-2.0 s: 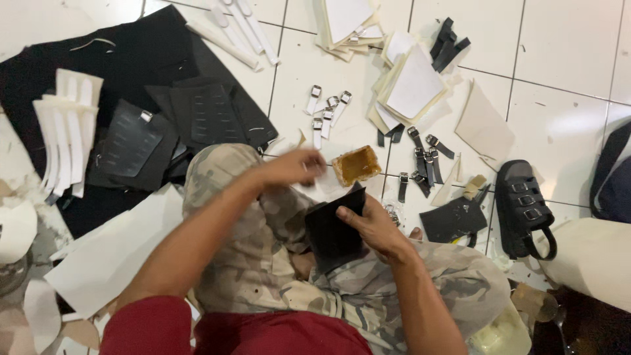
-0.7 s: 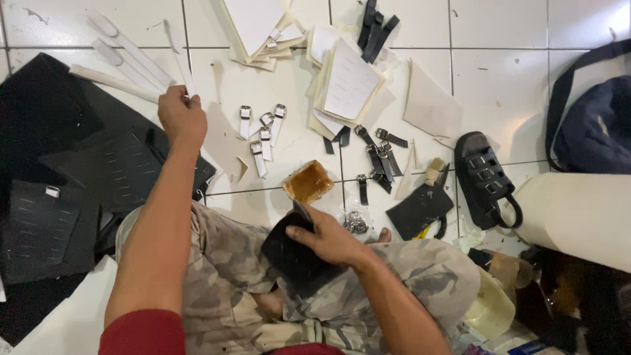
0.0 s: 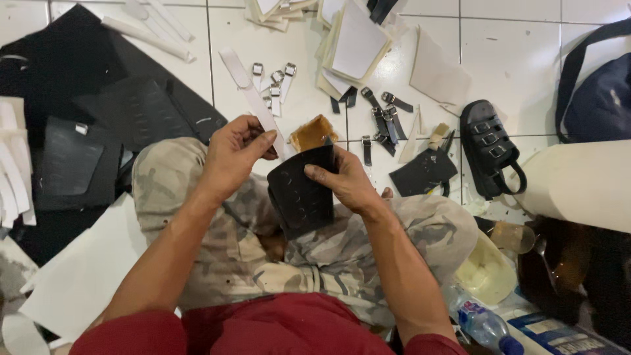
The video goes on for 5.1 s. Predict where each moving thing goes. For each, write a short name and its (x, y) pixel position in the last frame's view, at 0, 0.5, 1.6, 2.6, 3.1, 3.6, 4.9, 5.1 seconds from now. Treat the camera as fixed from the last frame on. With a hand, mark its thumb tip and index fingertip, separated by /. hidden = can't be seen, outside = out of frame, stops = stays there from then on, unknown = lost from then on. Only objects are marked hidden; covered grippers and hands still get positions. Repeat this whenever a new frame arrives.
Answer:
long white strap: (252, 99) (257, 103) (270, 103) (269, 100) (270, 100) (270, 102) (273, 107) (273, 111)
left hand: (275, 135)/(271, 134) (275, 134)/(273, 131) (280, 136)/(279, 127) (279, 138)/(279, 128) (279, 138)/(279, 129) (281, 139)/(280, 131) (295, 161)/(284, 128) (298, 167)/(290, 131)

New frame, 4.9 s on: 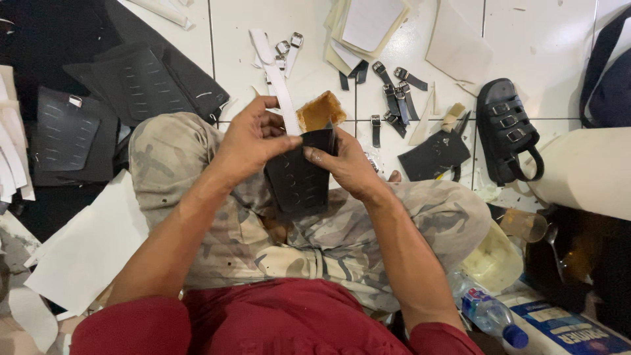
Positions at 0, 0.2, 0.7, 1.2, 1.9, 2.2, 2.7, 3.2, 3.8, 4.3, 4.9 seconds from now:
black slotted leather sandal upper: (300, 174) (299, 176) (298, 179) (302, 172) (238, 51) stops
long white strap: (277, 82) (277, 86) (284, 93) (291, 117) outside stops
black slotted leather sandal upper: (141, 84) (141, 84) (141, 84) (141, 84) (141, 84) (141, 84) (141, 84) (120, 80) (115, 67) (238, 174) (278, 181)
left hand: (300, 142)/(288, 105) (303, 148)/(295, 109) (298, 156)/(294, 133) (298, 151)/(296, 129) (197, 24)/(171, 4) (111, 78)/(88, 62) (40, 103)/(37, 101) (146, 106)/(119, 98) (130, 83)/(105, 79) (261, 157)/(259, 148) (283, 160)/(282, 167)
right hand: (301, 150)/(307, 136) (297, 154)/(304, 137) (298, 155)/(299, 143) (305, 154)/(306, 134) (310, 134)/(307, 131) (305, 133)/(302, 132) (306, 136)/(303, 134) (304, 138)/(306, 132) (303, 139)/(305, 131) (295, 169)/(300, 119) (290, 168)/(296, 156)

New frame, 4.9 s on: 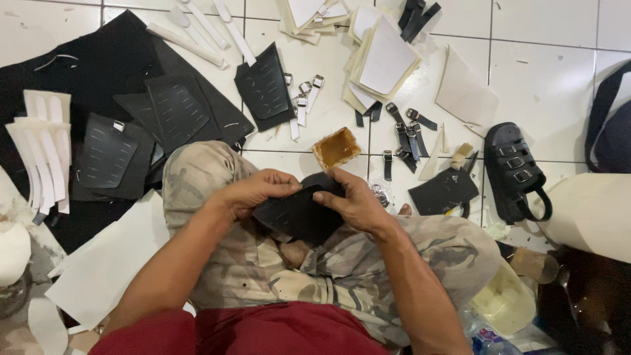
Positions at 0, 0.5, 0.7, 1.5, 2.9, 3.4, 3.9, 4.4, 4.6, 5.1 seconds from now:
black slotted leather sandal upper: (301, 210) (312, 215) (316, 203) (301, 189) (322, 187) (321, 192) (316, 196) (315, 211) (319, 214) (336, 218)
long white strap: (186, 45) (186, 45) (186, 45) (186, 45) hidden (209, 58) (203, 71) (244, 108) (265, 123) (288, 136)
long white strap: (193, 33) (193, 33) (193, 33) (193, 33) (236, 43) (231, 64) stops
left hand: (301, 190)/(300, 196) (304, 192)/(303, 191) (304, 183)/(305, 183) (202, 64)/(199, 43) (225, 81)/(221, 82) (222, 86)/(218, 92) (218, 95)/(211, 72) (261, 138)/(264, 125) (278, 153)/(281, 139) (304, 194)/(300, 148)
right hand: (308, 197)/(314, 187) (310, 206)/(309, 189) (314, 194)/(317, 185) (309, 190)/(317, 195) (313, 192)/(314, 187) (314, 193)/(314, 186) (316, 186)/(313, 177) stops

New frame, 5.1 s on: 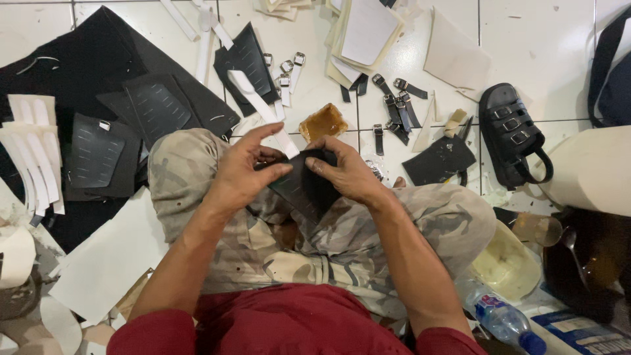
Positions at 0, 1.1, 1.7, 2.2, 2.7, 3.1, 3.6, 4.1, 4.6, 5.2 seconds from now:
black slotted leather sandal upper: (307, 185) (336, 180) (307, 186) (297, 191) stops
long white strap: (263, 111) (286, 129) (281, 127) (244, 112) (256, 119) (256, 117) stops
left hand: (287, 170)/(279, 124) (293, 167)/(292, 140) (282, 170)/(289, 137) (270, 143)/(265, 126) (276, 149)/(276, 134) stops
right hand: (303, 164)/(304, 153) (327, 149)/(303, 158) (305, 175)/(305, 159) (299, 181)/(302, 166) (297, 177)/(299, 165) (298, 174)/(301, 163) (298, 176)/(301, 165) (298, 174)/(301, 163) stops

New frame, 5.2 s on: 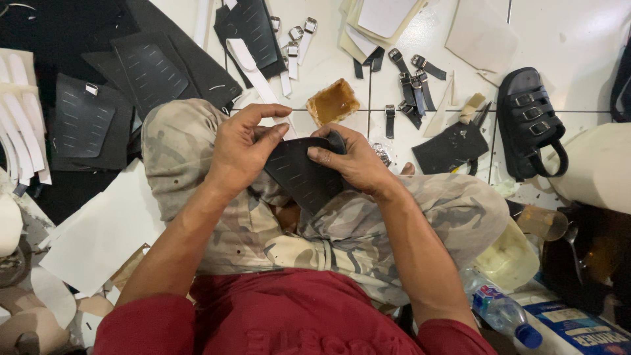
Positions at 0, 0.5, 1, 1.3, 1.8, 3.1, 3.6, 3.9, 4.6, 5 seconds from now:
black slotted leather sandal upper: (306, 173) (307, 172) (311, 176) (325, 184) (312, 173) (163, 32) (146, 22) (152, 34) stops
long white strap: (262, 87) (265, 91) (269, 91) (280, 110) (268, 97) outside outside stops
left hand: (284, 128)/(287, 112) (293, 140)/(288, 112) (292, 148)/(282, 111) (297, 157)/(289, 120) (293, 148)/(289, 118) (113, 23)/(59, 3) (185, 7)/outside (198, 15)/outside outside (179, 9)/outside
right hand: (305, 153)/(308, 142) (307, 153)/(310, 142) (351, 124)/(294, 138) (319, 167)/(309, 149) (324, 122)/(310, 139) (310, 140)/(306, 134) (302, 148)/(302, 156) (300, 150)/(297, 152) (300, 146)/(299, 149) (304, 152)/(304, 156)

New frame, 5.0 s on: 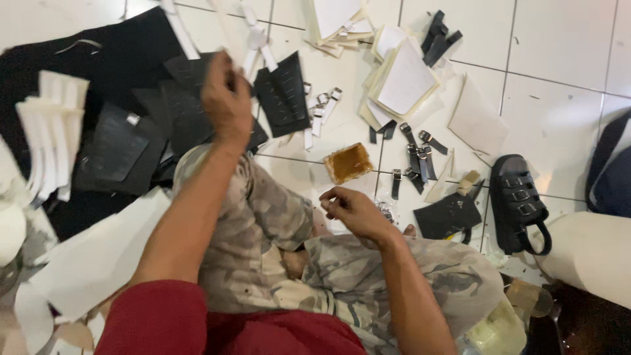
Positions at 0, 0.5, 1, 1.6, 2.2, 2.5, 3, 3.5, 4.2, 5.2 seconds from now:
long white strap: (227, 39) (238, 199) (236, 212) (236, 212) (236, 212) (236, 212) (236, 212) (236, 212) (236, 212) (244, 177)
black slotted leather sandal upper: (184, 114) (184, 114) (184, 114) (187, 112) (173, 114) (145, 131) (274, 220) (320, 257) (326, 257) (330, 245)
left hand: (240, 71)/(225, 50) (218, 221)/(221, 216) (163, 148)/(165, 147) (180, 144)/(155, 126) (170, 145)/(160, 137) (119, 160)/(108, 156) (232, 242)/(235, 215) (307, 230)/(308, 223) (315, 226)/(314, 221) (224, 203)/(224, 194)
right hand: (324, 203)/(321, 206) (328, 208)/(329, 202) (326, 209)/(327, 205) (326, 206)/(326, 202) (329, 206)/(329, 202) (329, 204)/(331, 210) (351, 184)/(338, 182) (326, 242)/(328, 231) (324, 254)/(323, 219) (320, 222)/(327, 210)

